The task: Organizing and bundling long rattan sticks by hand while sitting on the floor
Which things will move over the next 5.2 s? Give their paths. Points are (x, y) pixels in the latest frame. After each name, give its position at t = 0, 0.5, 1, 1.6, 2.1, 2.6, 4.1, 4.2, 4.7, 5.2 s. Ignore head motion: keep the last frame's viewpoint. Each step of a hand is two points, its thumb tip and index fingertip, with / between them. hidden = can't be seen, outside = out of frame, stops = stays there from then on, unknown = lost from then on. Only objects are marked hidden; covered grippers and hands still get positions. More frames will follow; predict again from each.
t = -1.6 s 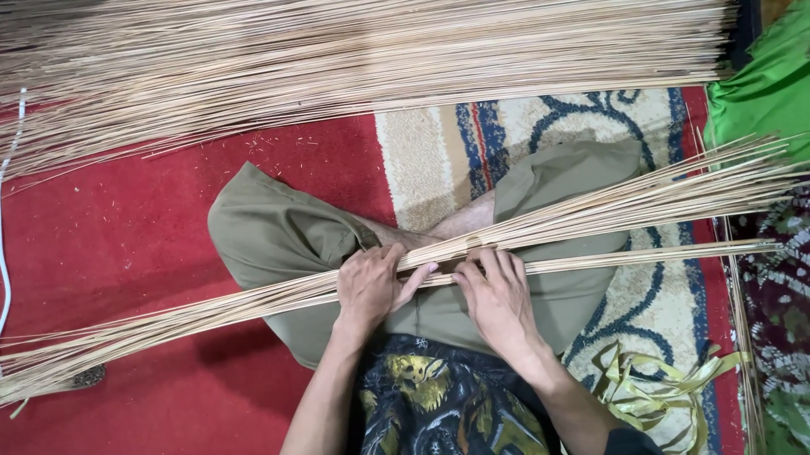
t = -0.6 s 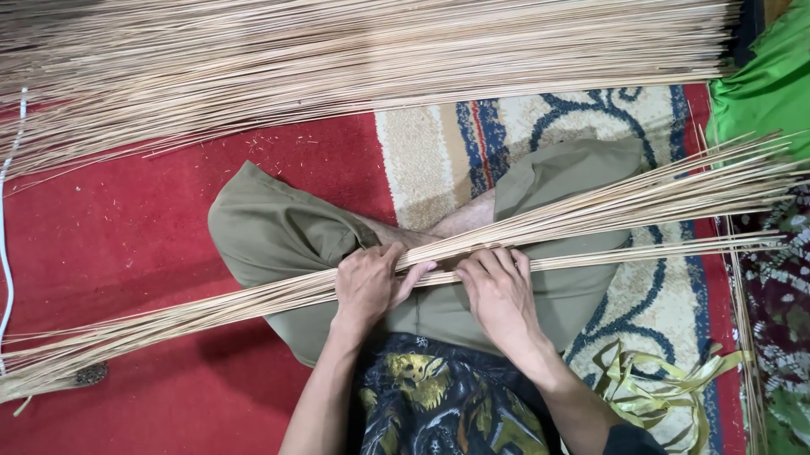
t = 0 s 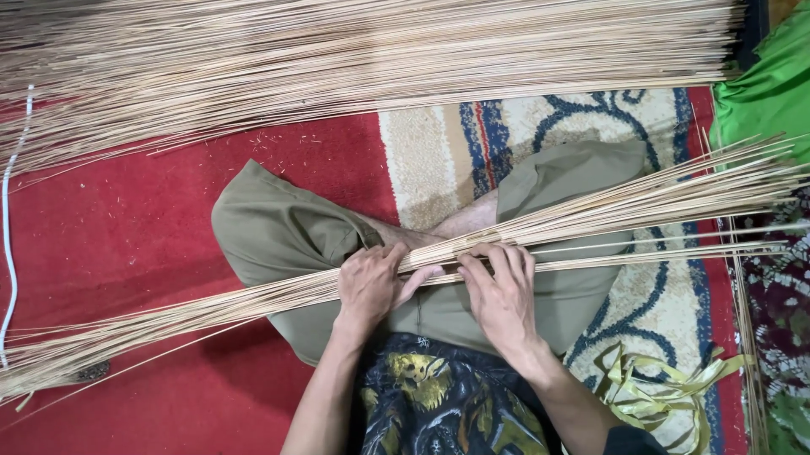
left hand: (430, 271)/(397, 264) (434, 282)/(395, 267) (428, 271)/(395, 265) (434, 284)/(397, 265) (427, 269)/(396, 265) (433, 281)/(398, 264) (433, 280)/(395, 265) (437, 287)/(397, 267) (427, 272)/(395, 264) (430, 271)/(394, 262)
right hand: (458, 266)/(461, 260) (452, 274)/(457, 272) (451, 274)/(456, 268) (452, 274)/(456, 271) (454, 276)/(460, 273) (455, 271)/(460, 270) (453, 275)/(460, 275) (453, 275)/(461, 274) (453, 281)/(456, 278) (453, 263)/(454, 261)

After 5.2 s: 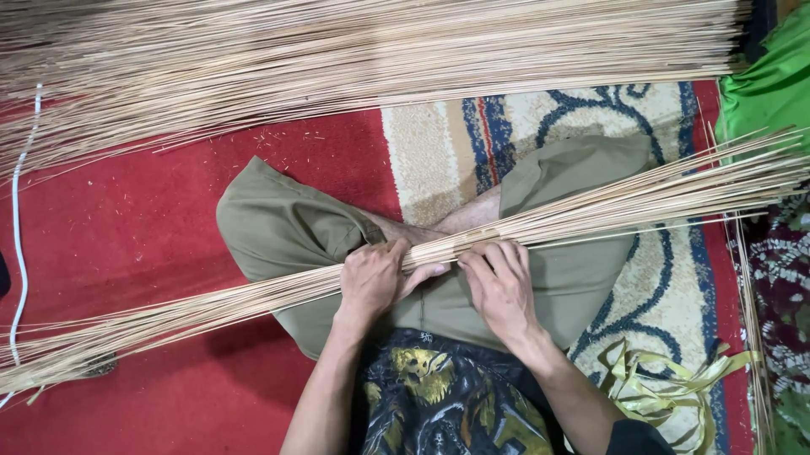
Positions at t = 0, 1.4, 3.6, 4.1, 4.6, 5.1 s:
untied bundle of long rattan sticks: (380, 265) (245, 292) outside outside outside outside
left hand: (435, 269)/(401, 260) (447, 188)/(483, 204) (397, 261)/(393, 234) (418, 239)/(421, 248) (339, 288)/(360, 323) (169, 280)/(184, 298)
right hand: (459, 261)/(460, 259) (504, 182)/(506, 171) (443, 191)/(449, 207) (434, 225)/(441, 231) (397, 271)/(404, 263) (316, 252)/(317, 247)

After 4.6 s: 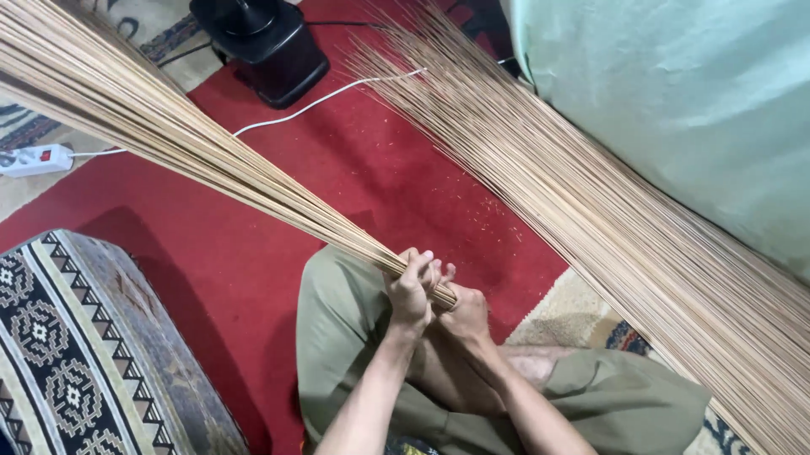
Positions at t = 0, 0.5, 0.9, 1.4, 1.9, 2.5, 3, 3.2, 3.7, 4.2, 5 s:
untied bundle of long rattan sticks: (171, 136) (221, 101) (236, 91) (235, 99) (240, 100) (241, 101) (250, 105) (252, 112) (258, 110) (254, 112) (245, 110)
left hand: (431, 252)/(416, 278) (364, 163)/(355, 176) (350, 177)/(329, 177) (329, 175)/(306, 174) (331, 170)/(316, 173) (330, 151)/(333, 166) (339, 151)/(342, 164) (341, 154)/(340, 166) (346, 154)/(341, 164) (346, 158)/(347, 167) (334, 166)/(319, 178)
right hand: (435, 303)/(443, 304) (404, 247)/(407, 247) (347, 209)/(355, 215) (345, 221)/(352, 214) (367, 195)/(364, 196) (382, 171)/(364, 189) (389, 168)/(369, 187) (394, 167)/(370, 186) (396, 166)/(370, 187) (360, 211)/(360, 181) (343, 212)/(341, 179)

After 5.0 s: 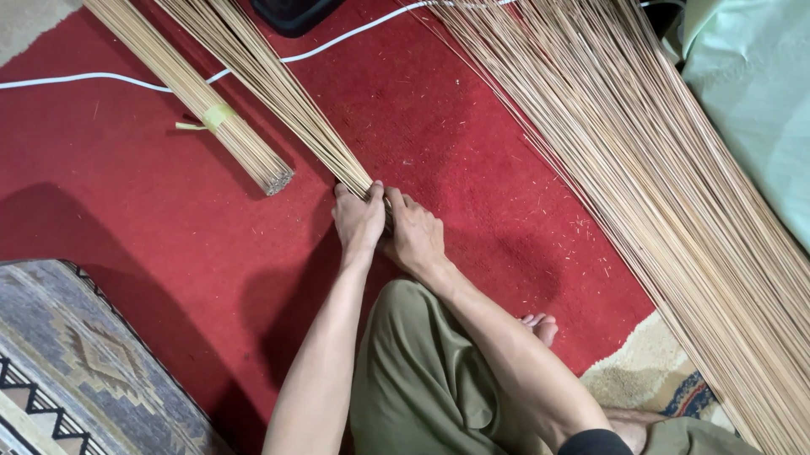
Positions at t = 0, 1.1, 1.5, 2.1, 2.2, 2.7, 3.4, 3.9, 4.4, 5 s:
untied bundle of long rattan sticks: (251, 63) (252, 43) stops
single thin rattan stick: hidden hidden hidden (741, 336) (736, 335) (717, 322) (557, 361) (534, 343) stops
left hand: (379, 182)/(356, 189) (605, 360)/(610, 335) (677, 325)/(694, 303) (781, 301)/(759, 283) (746, 304)/(749, 287) (720, 305)/(718, 300) (593, 399)/(609, 390) (631, 390)/(639, 358) (671, 303)/(692, 292) (678, 288)/(678, 285)
right hand: (389, 243)/(387, 197) (654, 375)/(671, 354) (746, 375)/(746, 371) (752, 368)/(756, 366) (758, 370)/(759, 369) (786, 386)/(780, 384) outside outside (734, 391)/(736, 383) (750, 372)/(743, 370)

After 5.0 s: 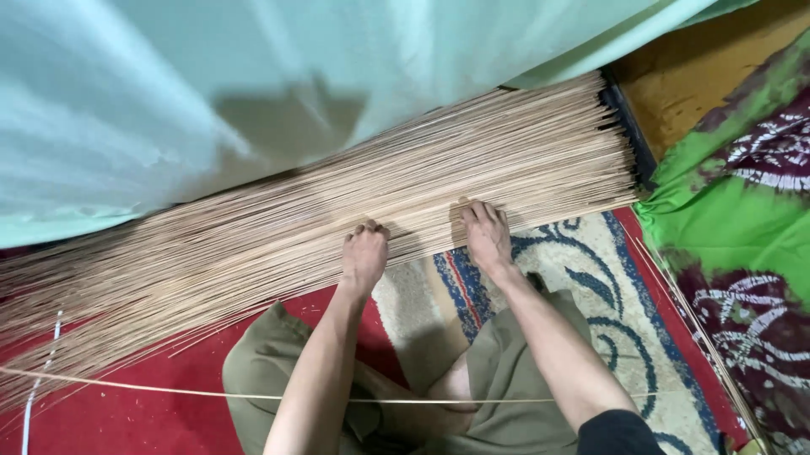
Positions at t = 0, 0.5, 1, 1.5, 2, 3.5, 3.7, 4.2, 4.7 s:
single thin rattan stick: (348, 401) (348, 401) (348, 401) outside (367, 454) (411, 420) outside outside outside
single thin rattan stick: (370, 264) (357, 322) outside outside outside (420, 446) outside outside outside
left hand: (381, 246)/(382, 240) (413, 332)/(410, 325) outside outside outside outside/(372, 448) outside outside outside
right hand: (461, 219)/(463, 219) (527, 325)/(526, 321) outside outside outside outside outside outside outside

